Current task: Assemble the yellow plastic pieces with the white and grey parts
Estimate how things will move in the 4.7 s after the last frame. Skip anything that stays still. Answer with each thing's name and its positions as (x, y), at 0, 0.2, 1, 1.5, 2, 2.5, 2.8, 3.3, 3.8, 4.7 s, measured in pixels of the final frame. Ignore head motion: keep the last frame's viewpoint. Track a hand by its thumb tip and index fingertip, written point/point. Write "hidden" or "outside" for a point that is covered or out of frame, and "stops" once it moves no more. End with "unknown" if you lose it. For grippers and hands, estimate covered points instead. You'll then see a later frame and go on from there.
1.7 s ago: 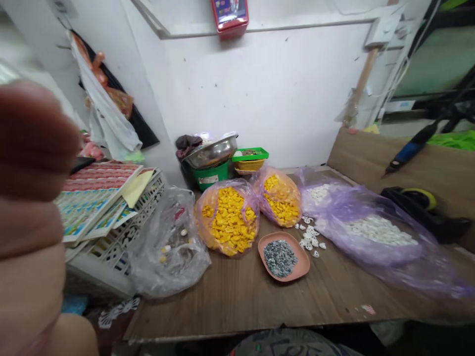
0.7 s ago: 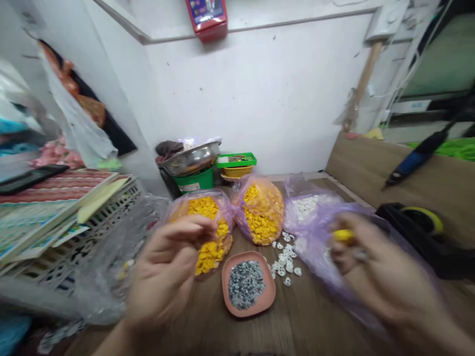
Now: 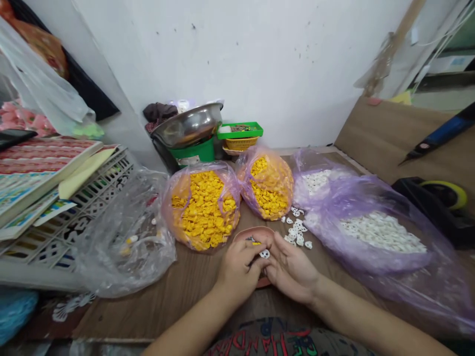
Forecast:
yellow plastic piece: (256, 243) (262, 250) (275, 245) (265, 255) (268, 256) (262, 257) (266, 260) (262, 255) (266, 257) (264, 263)
white plastic part with holes: (264, 254) (260, 258) (259, 259) (259, 260) (264, 260) (264, 262) (272, 264) (278, 253) (277, 256) (269, 264)
left hand: (263, 256)/(269, 247) (260, 259)/(265, 255) (259, 264)/(266, 252) (263, 265)/(265, 255) (267, 257)/(268, 254) (268, 262)/(267, 255) (266, 257)/(266, 260) (259, 254)/(262, 244) (262, 260)/(265, 249) (266, 260)/(268, 258)
right hand: (268, 231)/(257, 234) (262, 255)/(255, 237) (277, 243)/(274, 240) (266, 261)/(263, 249) (269, 260)/(265, 251) (271, 266)/(262, 245) (271, 268)/(261, 259) (274, 258)/(272, 243) (273, 262)/(273, 252) (269, 267)/(265, 261)

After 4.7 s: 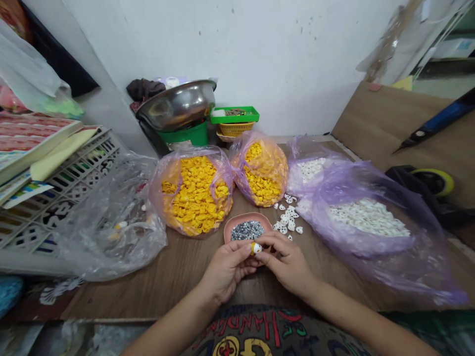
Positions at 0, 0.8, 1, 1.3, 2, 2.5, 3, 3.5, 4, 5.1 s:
white plastic part with holes: (258, 248) (265, 239) (260, 244) (259, 246) (258, 250) (258, 249) (258, 252) (258, 255) (257, 255) (254, 250)
left hand: (254, 245)/(257, 243) (253, 249)/(248, 236) (258, 253)/(251, 237) (258, 253)/(253, 238) (255, 255)/(257, 244) (258, 251)/(256, 243) (256, 251)/(253, 241) (256, 254)/(251, 245) (256, 253)/(250, 247) (251, 246)/(250, 246)
right hand: (258, 251)/(254, 245) (265, 243)/(260, 236) (262, 246)/(255, 240) (260, 248)/(256, 244) (255, 254)/(260, 264) (257, 254)/(255, 245) (258, 255)/(249, 246) (256, 257)/(250, 252) (255, 258)/(251, 252) (251, 257)/(248, 246)

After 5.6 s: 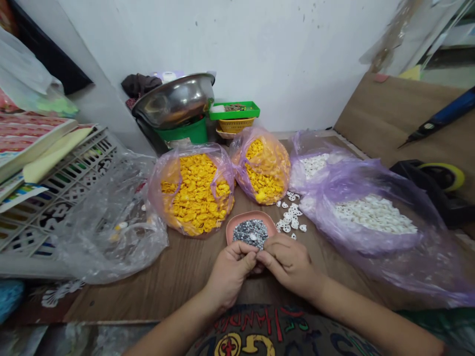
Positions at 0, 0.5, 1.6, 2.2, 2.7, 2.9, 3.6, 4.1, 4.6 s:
yellow plastic piece: hidden hidden (245, 245) (243, 239) (247, 238) (247, 240) (254, 242) (253, 247) (255, 249)
white plastic part with holes: hidden hidden hidden (279, 223) (262, 238) (260, 238) (261, 240) (258, 247) (262, 250)
left hand: (260, 253)/(255, 253) (244, 240)/(241, 238) (253, 243)/(252, 240) (250, 241)/(245, 231) (243, 234)/(247, 229) (240, 234)/(249, 229) (255, 243)/(252, 236) (255, 245)/(255, 239) (254, 243)/(255, 241)
right hand: (262, 252)/(263, 265) (271, 211)/(264, 211) (282, 240)/(269, 237) (288, 225)/(279, 222) (263, 246)/(263, 232) (263, 243)/(262, 233) (261, 245)/(256, 235) (260, 251)/(254, 245) (269, 250)/(257, 247)

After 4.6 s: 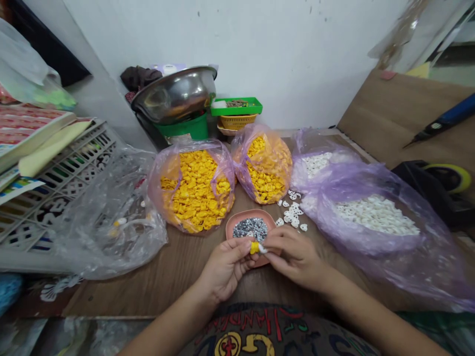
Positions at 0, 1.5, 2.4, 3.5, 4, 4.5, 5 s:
yellow plastic piece: (255, 248) (259, 254) (255, 254) (242, 241) (239, 236) (239, 232) (238, 230)
white plastic part with holes: (262, 249) (265, 254) (260, 255) (238, 240) hidden hidden hidden
left hand: (254, 242)/(255, 239) (266, 265)/(258, 253) (261, 268)/(252, 240) (244, 242)/(241, 235) (238, 235)/(236, 226) (239, 234)/(238, 222) (236, 233)/(236, 220)
right hand: (269, 249)/(257, 246) (267, 251)/(264, 249) (265, 260)/(257, 241) (287, 237)/(277, 235) (289, 241)/(283, 244) (293, 214)/(287, 217) (318, 221)/(316, 205)

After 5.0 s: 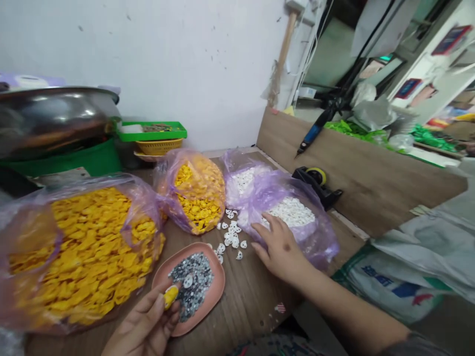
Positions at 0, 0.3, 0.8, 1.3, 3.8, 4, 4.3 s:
yellow plastic piece: (171, 296) (183, 292) (196, 299) (196, 312) hidden hidden hidden
left hand: (169, 302)/(167, 283) (180, 300)/(180, 280) (193, 297)/(195, 284) (202, 299)/(203, 297) (89, 305)/(109, 289) (91, 306)/(109, 287) (140, 304)/(153, 278)
right hand: (255, 245)/(251, 229) (253, 271)/(248, 248) (274, 215)/(273, 217) (207, 310)/(192, 318) unknown

